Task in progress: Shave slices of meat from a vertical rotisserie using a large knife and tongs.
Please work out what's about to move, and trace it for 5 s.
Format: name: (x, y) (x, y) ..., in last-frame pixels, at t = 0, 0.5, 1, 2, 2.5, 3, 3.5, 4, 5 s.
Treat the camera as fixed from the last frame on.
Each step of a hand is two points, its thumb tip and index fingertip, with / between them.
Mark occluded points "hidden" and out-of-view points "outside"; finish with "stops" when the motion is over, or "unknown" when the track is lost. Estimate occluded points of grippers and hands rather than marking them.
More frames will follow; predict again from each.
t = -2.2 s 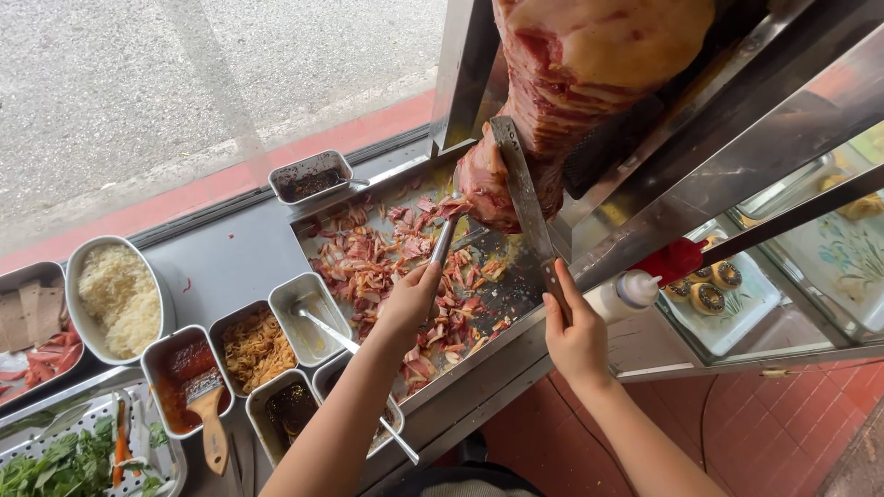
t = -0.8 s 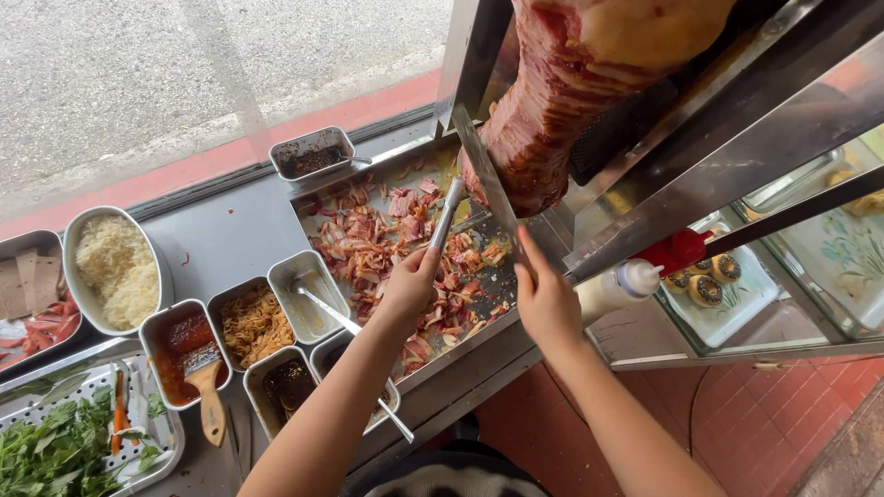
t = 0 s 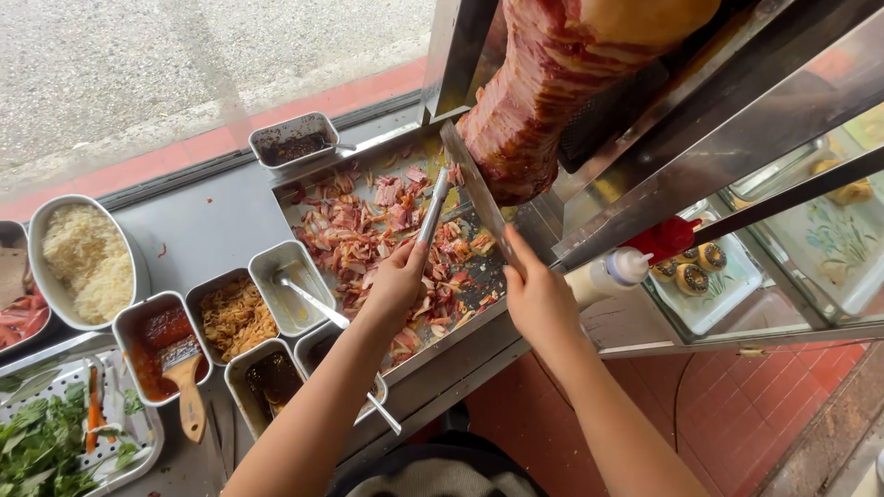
long carving knife: (485, 202) (479, 203) (471, 253) (598, 21) (567, 58) (579, 98) (554, 84) (528, 17) (539, 52)
metal tongs: (432, 211) (429, 213) (403, 263) (505, 134) (489, 128) (480, 128) (483, 135) (488, 137) (486, 141)
stacked meat cone on spit: (557, 76) (557, 76) (557, 76) (574, 68) (566, 62) stops
left hand: (419, 243)/(425, 245) (418, 241)/(424, 241) (396, 306)/(376, 280) (498, 201)/(482, 168) (489, 185)/(470, 148) (479, 181)/(460, 150) (479, 189)/(463, 160) stops
right hand: (509, 273)/(507, 227) (501, 274)/(501, 230) (500, 332)/(498, 283) (636, 160)/(651, 112) (609, 187)/(617, 152) (613, 216)/(619, 181) (591, 208)/(593, 170) (571, 152)/(572, 107) (585, 170)/(583, 131)

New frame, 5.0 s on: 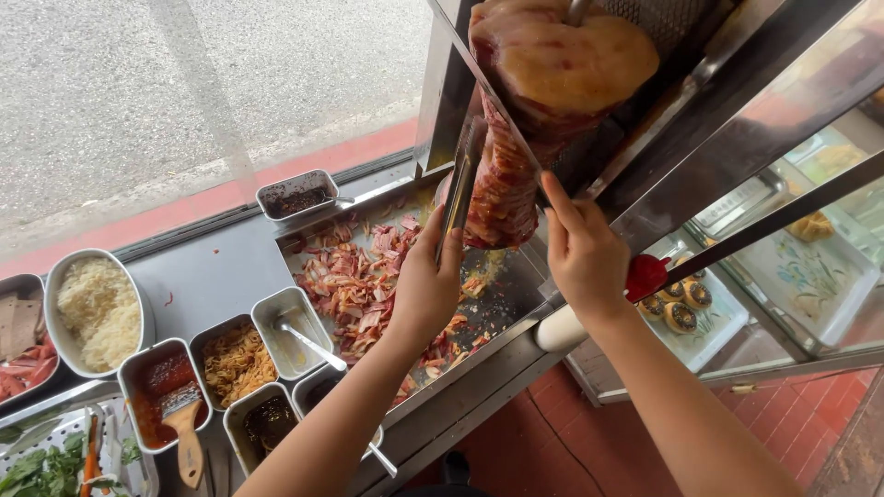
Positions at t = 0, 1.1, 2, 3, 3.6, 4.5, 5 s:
long carving knife: (503, 110) (513, 165) (512, 204) (498, 225) (469, 207) (473, 259) (473, 259)
metal tongs: (460, 186) (452, 212) (422, 247) (420, 253) (418, 260) stops
left hand: (456, 230)/(442, 204) (451, 247)/(436, 221) (409, 275)/(411, 270) (408, 280)/(409, 275) stops
right hand: (550, 208)/(545, 175) (552, 245)/(550, 213) (537, 285)/(541, 251) (515, 302)/(524, 268) (495, 280)/(498, 245) (502, 336)/(500, 294) (509, 332)/(502, 288)

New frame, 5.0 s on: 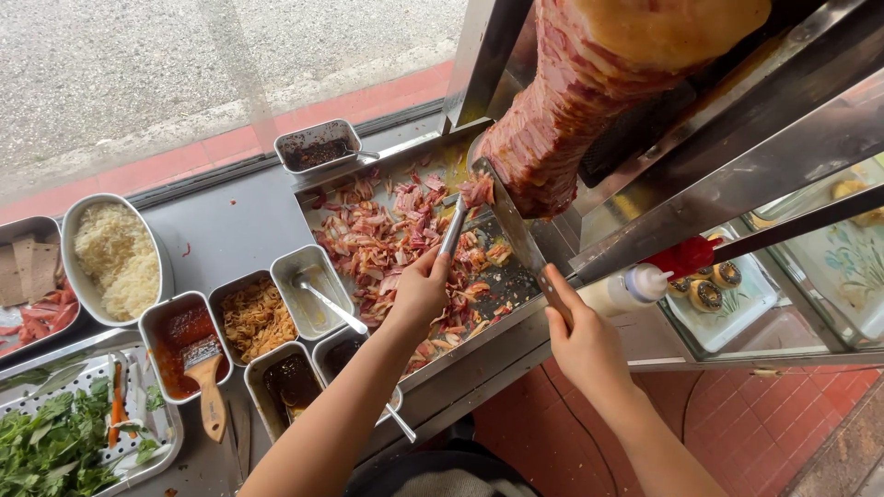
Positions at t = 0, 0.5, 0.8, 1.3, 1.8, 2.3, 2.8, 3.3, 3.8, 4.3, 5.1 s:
long carving knife: (519, 237) (518, 244) (502, 255) (507, 274) (575, 211) (655, 116) (611, 95) (588, 59) (606, 61) (591, 37) (601, 131)
metal tongs: (453, 232) (456, 228) (436, 232) (441, 267) (500, 211) (526, 160) (509, 141) (521, 133) (515, 141) (524, 144) (525, 141)
stacked meat cone on spit: (590, 88) (590, 88) (590, 88) (590, 88) (590, 88) (591, 87) (608, 80) stops
left hand: (440, 258)/(443, 251) (444, 262)/(444, 252) (434, 266)/(427, 251) (436, 309)/(413, 286) (491, 268)/(489, 247) (527, 206)/(509, 188) (512, 190)/(493, 172) (519, 187)/(501, 160) (512, 193)/(494, 170) (515, 207)/(499, 176) (517, 199)/(499, 170)
right hand: (553, 316)/(548, 270) (542, 306)/(540, 261) (542, 325)/(534, 279) (533, 355)/(537, 309) (600, 320)/(624, 279) (695, 247)/(715, 201) (641, 213)/(651, 172) (623, 194)/(630, 152) (640, 186)/(649, 147) (621, 157)/(630, 114) (630, 230)/(638, 196)

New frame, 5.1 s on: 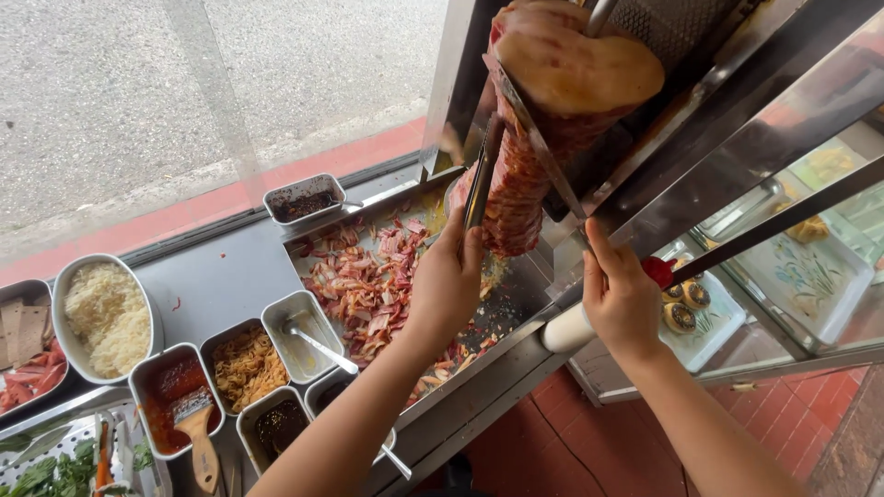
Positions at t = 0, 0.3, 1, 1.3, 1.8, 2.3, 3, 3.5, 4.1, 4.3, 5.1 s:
long carving knife: (550, 166) (515, 88) (539, 154) (516, 115) (517, 120) (515, 133) (517, 169) (509, 201) (501, 227) (493, 193) (482, 247)
metal tongs: (481, 179) (479, 180) (479, 184) (477, 177) (480, 186) (475, 191) (470, 216) (427, 257) stops
left hand: (477, 232)/(461, 206) (477, 230)/(461, 206) (478, 229)/(462, 207) (480, 232)/(461, 208) (479, 239)/(458, 214) (471, 246)/(454, 221) (473, 257)/(455, 235) (424, 288)/(430, 294) (420, 284)/(421, 280) stops
right hand: (586, 253)/(588, 221) (559, 182)/(555, 144) (583, 248)/(582, 215) (560, 201)/(554, 168) (561, 209)/(557, 175) (562, 222)/(558, 189) (549, 260)/(551, 222) (534, 285)/(541, 247) (519, 303)/(526, 267) (514, 267)/(519, 232) (509, 324)/(510, 283)

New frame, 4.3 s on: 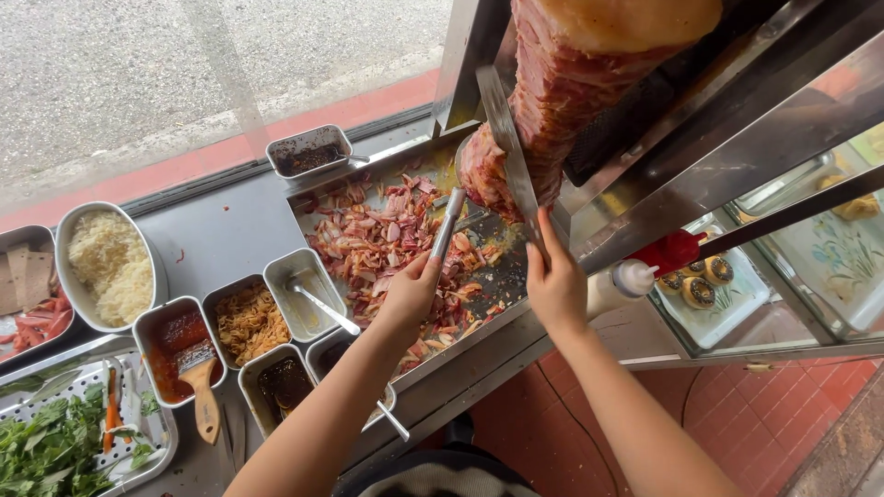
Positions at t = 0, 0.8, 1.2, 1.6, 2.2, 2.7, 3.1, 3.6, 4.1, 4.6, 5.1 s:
long carving knife: (514, 166) (499, 224) (484, 198) (475, 183) (489, 223) (485, 257) (560, 146) (621, 96) (577, 71) (572, 68) (566, 56)
metal tongs: (446, 229) (441, 226) (441, 230) (439, 227) (434, 223) (425, 268) (502, 197) (500, 160) (494, 133) (500, 127) (505, 130)
stacked meat cone on spit: (565, 88) (565, 88) (565, 88) (565, 88) (565, 88) (565, 88) (565, 88) (570, 85) (582, 77) stops
left hand: (431, 258)/(432, 254) (430, 256)/(430, 250) (427, 255)/(428, 250) (425, 254)/(426, 247) (420, 255)/(424, 249) (415, 309)/(402, 287) (496, 252)/(475, 227) (500, 207)/(482, 190) (493, 182)/(475, 163) (499, 180)/(478, 158) (506, 183)/(481, 158)
right hand: (532, 247)/(539, 210) (523, 305)/(526, 263) (514, 275)/(513, 232) (501, 258)/(501, 215) (517, 293)/(515, 247) (521, 340)/(539, 288) (590, 276)/(619, 228) (659, 238)/(674, 193) (611, 200)/(619, 159) (608, 181)/(612, 141) (600, 177)/(604, 134)

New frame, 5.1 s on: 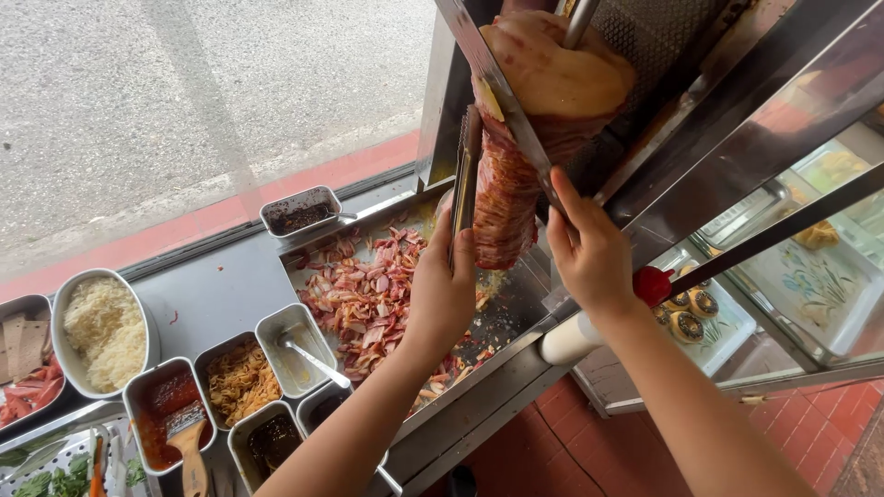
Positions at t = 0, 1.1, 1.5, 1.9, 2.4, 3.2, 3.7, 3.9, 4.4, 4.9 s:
long carving knife: (512, 110) (493, 112) (523, 149) (527, 188) (528, 178) (505, 154) (503, 168) (502, 171) (498, 180) (490, 177)
metal tongs: (464, 177) (458, 181) (459, 182) (460, 193) (464, 196) (464, 207) (432, 262) stops
left hand: (467, 223)/(447, 201) (465, 228)/(445, 204) (466, 230)/(443, 204) (465, 240)/(445, 218) (464, 246)/(445, 225) (465, 253)/(445, 228) (435, 298)/(429, 291) (430, 300)/(429, 301) (425, 299)/(425, 292) (425, 294)/(424, 287)
right hand: (556, 211)/(553, 174) (545, 198)/(537, 166) (570, 236)/(568, 207) (564, 270)/(564, 242) (571, 259)/(571, 232) (549, 230)/(546, 204) (541, 247)/(539, 218) (536, 256)/(535, 225) (530, 264)/(529, 230) (516, 258)/(519, 223)

